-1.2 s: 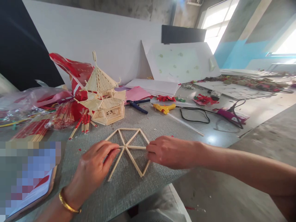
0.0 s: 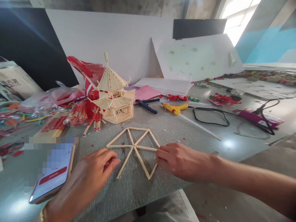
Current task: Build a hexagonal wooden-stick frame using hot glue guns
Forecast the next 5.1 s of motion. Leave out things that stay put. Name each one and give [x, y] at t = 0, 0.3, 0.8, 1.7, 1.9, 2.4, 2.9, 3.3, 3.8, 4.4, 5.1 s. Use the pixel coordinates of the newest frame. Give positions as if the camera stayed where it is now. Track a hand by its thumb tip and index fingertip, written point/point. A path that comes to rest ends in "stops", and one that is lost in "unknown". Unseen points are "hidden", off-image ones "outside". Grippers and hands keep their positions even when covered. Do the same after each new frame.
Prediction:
hexagonal wooden-stick frame: [134, 146] [133, 146] [133, 146] [131, 146] [130, 146] [129, 151] [132, 145] [135, 144] stops
short wooden stick: [154, 169] [153, 170] [154, 169] [147, 148] [143, 146] [133, 148] [123, 150] [125, 147] [138, 138] [154, 158] [155, 165]
left hand: [118, 160]/[117, 161] [119, 169]/[121, 173] [118, 167]/[118, 171] [121, 171]/[125, 161] [115, 163]/[120, 162] [131, 144]/[129, 149] [124, 156]/[121, 160] [119, 154]/[117, 160] [136, 145]/[134, 148] [148, 162]/[150, 169] [147, 166]/[149, 173]
right hand: [161, 162]/[166, 166] [161, 163]/[166, 168] [163, 163]/[166, 167] [154, 149]/[158, 151] [151, 147]/[154, 149] [136, 149]/[139, 146] [142, 134]/[140, 134] [145, 140]/[144, 139] [147, 136]/[147, 139] stops

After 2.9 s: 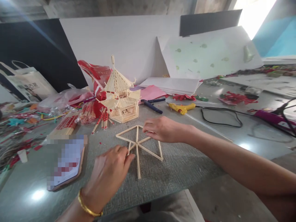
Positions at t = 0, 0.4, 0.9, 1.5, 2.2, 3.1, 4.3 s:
short wooden stick: [129, 149] [130, 146] [143, 138] [159, 158] [160, 165] [155, 165] [150, 166]
left hand: [129, 154]/[127, 159] [125, 153]/[123, 158] [141, 144]/[139, 147] [153, 162]/[155, 168] [152, 166]/[154, 173] [147, 164]/[148, 170] [148, 164]/[147, 168]
right hand: [147, 134]/[145, 134] [150, 140]/[150, 139] [152, 136]/[153, 139] [153, 136]/[153, 139] [152, 136]/[152, 139] [152, 136]/[152, 139] [156, 159]/[160, 159]

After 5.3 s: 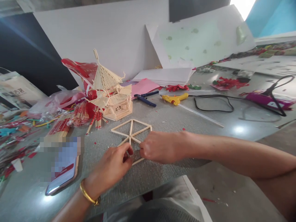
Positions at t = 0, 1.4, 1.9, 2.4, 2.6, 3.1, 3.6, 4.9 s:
short wooden stick: [138, 161] [136, 163] [136, 161] [135, 162] [136, 159] [144, 158] [140, 146] [89, 115]
left hand: [130, 158]/[132, 158] [130, 154]/[129, 159] [132, 154]/[129, 159] [129, 152]/[128, 156] [136, 159]/[135, 161] [136, 159]/[135, 167] [133, 155]/[131, 160] [93, 120]/[94, 118]
right hand: [150, 154]/[153, 157] [149, 156]/[149, 157] [150, 155]/[150, 156] [148, 154]/[149, 157] [148, 155]/[148, 157] [149, 142]/[146, 143] [150, 136]/[145, 138] [145, 100]/[145, 97]

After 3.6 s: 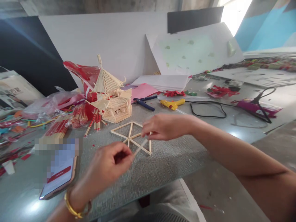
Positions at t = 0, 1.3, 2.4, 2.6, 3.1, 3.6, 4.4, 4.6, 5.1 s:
short wooden stick: [140, 148] [92, 116] [91, 117] [91, 116] [108, 122] [118, 122] [111, 117] [108, 119] [105, 121]
blue-handled cutter: [144, 102] [144, 102] [146, 99] [153, 90] [151, 110] [151, 115] [155, 111] [156, 111] [156, 113]
left hand: [133, 157]/[131, 162] [96, 121]/[97, 119] [95, 121]/[96, 120] [95, 121]/[95, 121] [111, 127]/[110, 127] [121, 128]/[120, 129] [120, 119]/[117, 121] [115, 119]/[112, 119] [115, 119]/[111, 119]
right hand: [150, 138]/[145, 141] [144, 104]/[145, 101] [145, 100]/[148, 98] [151, 91]/[157, 93] [158, 110]/[150, 113] [157, 125]/[153, 122] [159, 120]/[153, 114] [157, 120]/[155, 118] [154, 122]/[154, 122]

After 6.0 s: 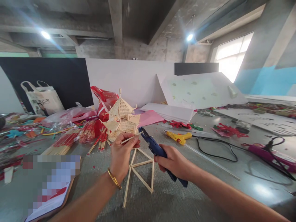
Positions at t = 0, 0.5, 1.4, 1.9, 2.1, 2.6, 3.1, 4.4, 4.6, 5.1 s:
short wooden stick: [132, 138] [133, 138] [134, 139] [135, 138] [136, 139] [135, 139] [134, 139] [154, 125] [151, 132] [143, 154]
blue-handled cutter: [158, 150] [155, 147] [155, 147] [156, 148] [157, 147] [156, 148] [155, 148] [165, 132] [158, 123] [148, 123]
left hand: [139, 136]/[135, 136] [135, 141]/[134, 142] [134, 142]/[133, 143] [133, 141]/[133, 144] [133, 142]/[133, 144] [133, 142]/[132, 144] [131, 142]/[132, 144] [148, 121]/[148, 120] [145, 114]/[145, 112] [141, 157]/[142, 159]
right hand: [157, 159]/[157, 160] [160, 158]/[154, 147] [159, 157]/[156, 148] [158, 155]/[155, 151] [157, 154]/[157, 154] [156, 156]/[161, 159] [156, 155]/[161, 159] [157, 135]/[165, 143] [152, 129]/[162, 136] [148, 127]/[151, 126]

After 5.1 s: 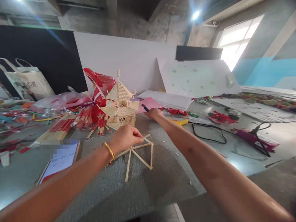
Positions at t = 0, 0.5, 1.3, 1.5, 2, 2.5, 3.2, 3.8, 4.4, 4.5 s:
short wooden stick: [144, 138] [151, 165] [145, 172] [145, 172] [144, 172] [144, 171] [144, 171] [144, 162] [132, 147] [131, 147]
blue-handled cutter: [148, 110] [148, 117] stops
left hand: [142, 140]/[143, 142] [144, 164]/[147, 168] [140, 173]/[140, 177] [139, 174]/[140, 177] [138, 173]/[139, 177] [138, 172]/[140, 178] [137, 172]/[138, 177] [140, 166]/[139, 169] [134, 145]/[132, 149] [135, 144]/[132, 148]
right hand: [147, 113]/[150, 112] [147, 115]/[151, 114] [145, 158]/[144, 160] [147, 161]/[146, 164] [148, 161]/[147, 165] [148, 163]/[147, 166] [147, 164]/[148, 167] [150, 153]/[148, 151] [185, 128]/[177, 123] [182, 128]/[177, 124]

